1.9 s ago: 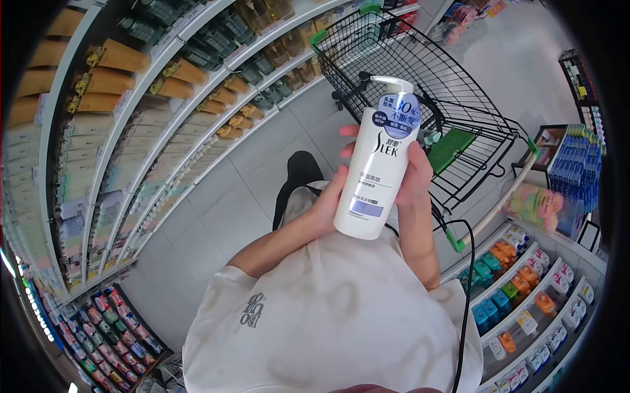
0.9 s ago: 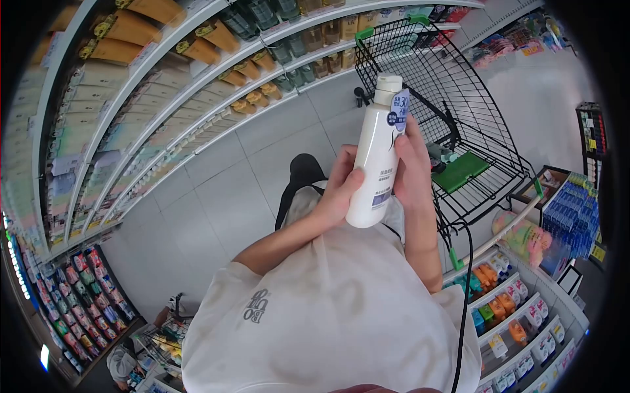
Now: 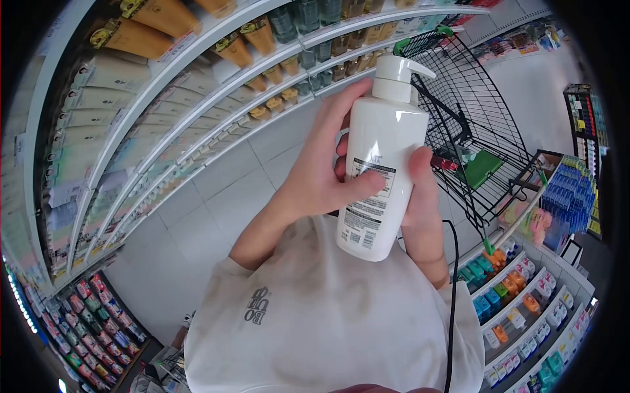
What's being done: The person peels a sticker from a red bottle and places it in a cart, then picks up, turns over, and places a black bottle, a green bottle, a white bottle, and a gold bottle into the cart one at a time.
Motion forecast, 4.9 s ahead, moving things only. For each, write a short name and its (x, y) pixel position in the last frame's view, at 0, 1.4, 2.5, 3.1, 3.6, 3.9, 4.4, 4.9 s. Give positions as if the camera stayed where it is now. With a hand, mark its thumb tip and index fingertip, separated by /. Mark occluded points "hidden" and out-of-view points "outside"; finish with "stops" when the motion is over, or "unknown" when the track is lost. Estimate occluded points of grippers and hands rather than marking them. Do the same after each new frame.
white pump shampoo bottle: (380, 165) (354, 162) (280, 145) (311, 126) (277, 119) (287, 119) (249, 113) (275, 123)
left hand: (384, 182)/(363, 88) (313, 93)/(309, 93) (173, 126)/(194, 96) (216, 79)/(261, 50) (207, 121)/(265, 83) (213, 117)/(270, 71) (192, 129)/(244, 91) (212, 117)/(265, 72)
right hand: (432, 151)/(358, 124) (343, 186)/(321, 131) (317, 207)/(309, 147) (346, 189)/(289, 158) (292, 192)/(291, 126) (263, 144)/(269, 59) (254, 174)/(225, 132) (347, 175)/(336, 143)

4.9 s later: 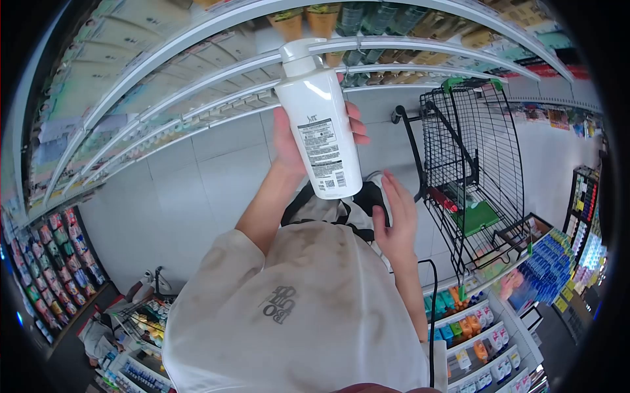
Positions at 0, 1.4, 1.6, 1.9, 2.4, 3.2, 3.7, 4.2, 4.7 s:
white pump shampoo bottle: (318, 126) (508, 199) (484, 189) (458, 189) (453, 194) (424, 209) stops
black wire shopping cart with green trim: (474, 175) (474, 175) (474, 175) (474, 175) (474, 175) (479, 177) (466, 184) (457, 189) (457, 186)
left hand: (263, 107)/(339, 76) (485, 194)/(492, 167) (413, 171)/(406, 163) (315, 227)/(316, 231) (349, 208)/(344, 208) (326, 188)/(323, 188) (286, 182)/(284, 181) (289, 170)/(287, 169) (285, 177)/(284, 177)
right hand: (378, 209)/(382, 179) (508, 197)/(512, 199) (484, 188)/(488, 191) (459, 188)/(464, 192) (456, 191)/(459, 193) (454, 182)/(446, 187) (441, 187)/(438, 193) (425, 205)/(424, 212) (488, 164)/(492, 163)

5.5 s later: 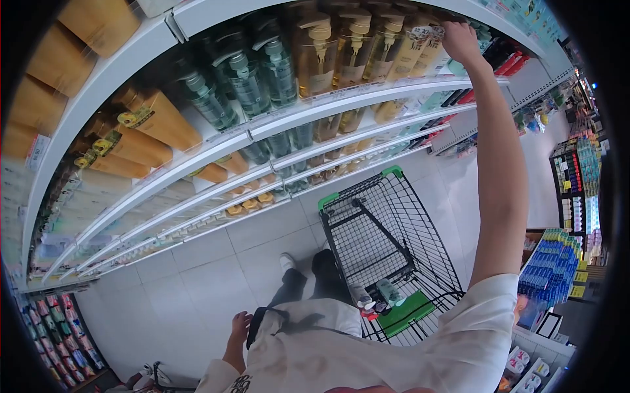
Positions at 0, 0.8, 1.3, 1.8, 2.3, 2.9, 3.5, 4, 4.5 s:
gold pump shampoo bottle: (429, 53) (440, 62) (410, 218) (321, 312) (302, 306) (317, 327) (316, 318) stops
left hand: (245, 312)/(245, 312) (244, 307)/(245, 306) (252, 273)/(254, 272) (300, 346)/(332, 315) (276, 329)/(301, 306) (289, 358)/(299, 323) (289, 371)/(296, 319) (277, 371)/(290, 323) (279, 369)/(289, 328)
right hand: (448, 34)/(443, 22) (463, 55)/(466, 46) (436, 203)/(439, 190) (332, 322)/(336, 310) (300, 331)/(324, 285) (335, 356)/(322, 315) (362, 317)/(328, 277) (362, 306)/(317, 277) (348, 317)/(306, 278)

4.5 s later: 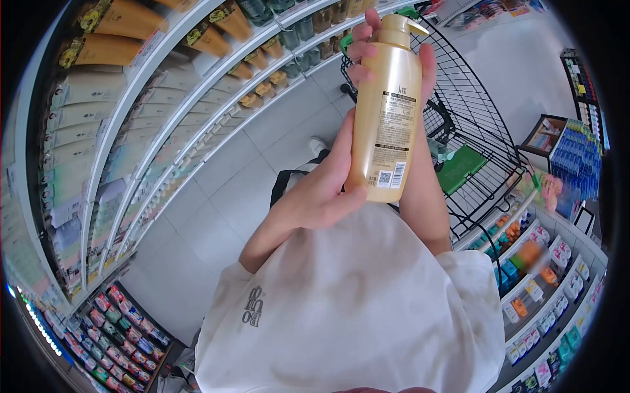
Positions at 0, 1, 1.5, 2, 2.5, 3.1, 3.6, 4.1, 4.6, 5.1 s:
gold pump shampoo bottle: (388, 116) (460, 150) (473, 167) (480, 176) (442, 238) (419, 281) (422, 245) (433, 173) (422, 137) (361, 128)
left hand: (363, 189)/(362, 107) (450, 205)/(437, 142) (462, 211)/(451, 163) (465, 214)/(455, 170) (440, 269)/(420, 226) (416, 299)/(397, 268) (418, 272)/(399, 235) (427, 212)/(403, 171) (428, 188)/(404, 138) (327, 182)/(384, 150)
right hand: (438, 53)/(366, 11) (499, 111)/(462, 63) (505, 124)/(472, 87) (512, 139)/(488, 101) (481, 197)/(444, 169) (461, 247)/(418, 241) (464, 196)/(415, 179) (471, 122)/(429, 92) (458, 96)/(426, 78) (408, 51)/(379, 43)

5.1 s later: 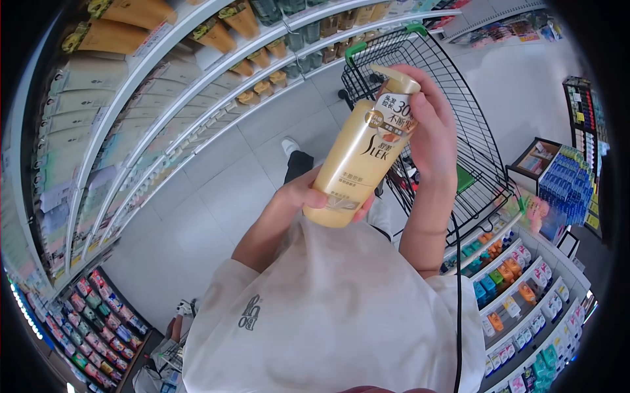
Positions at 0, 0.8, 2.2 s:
gold pump shampoo bottle: (360, 155) (257, 130) (433, 137)
left hand: (323, 204)/(378, 174) (223, 170)/(290, 161) (297, 147)/(300, 145)
right hand: (418, 87)/(390, 72) (292, 54)/(293, 45) (450, 135)/(452, 143)

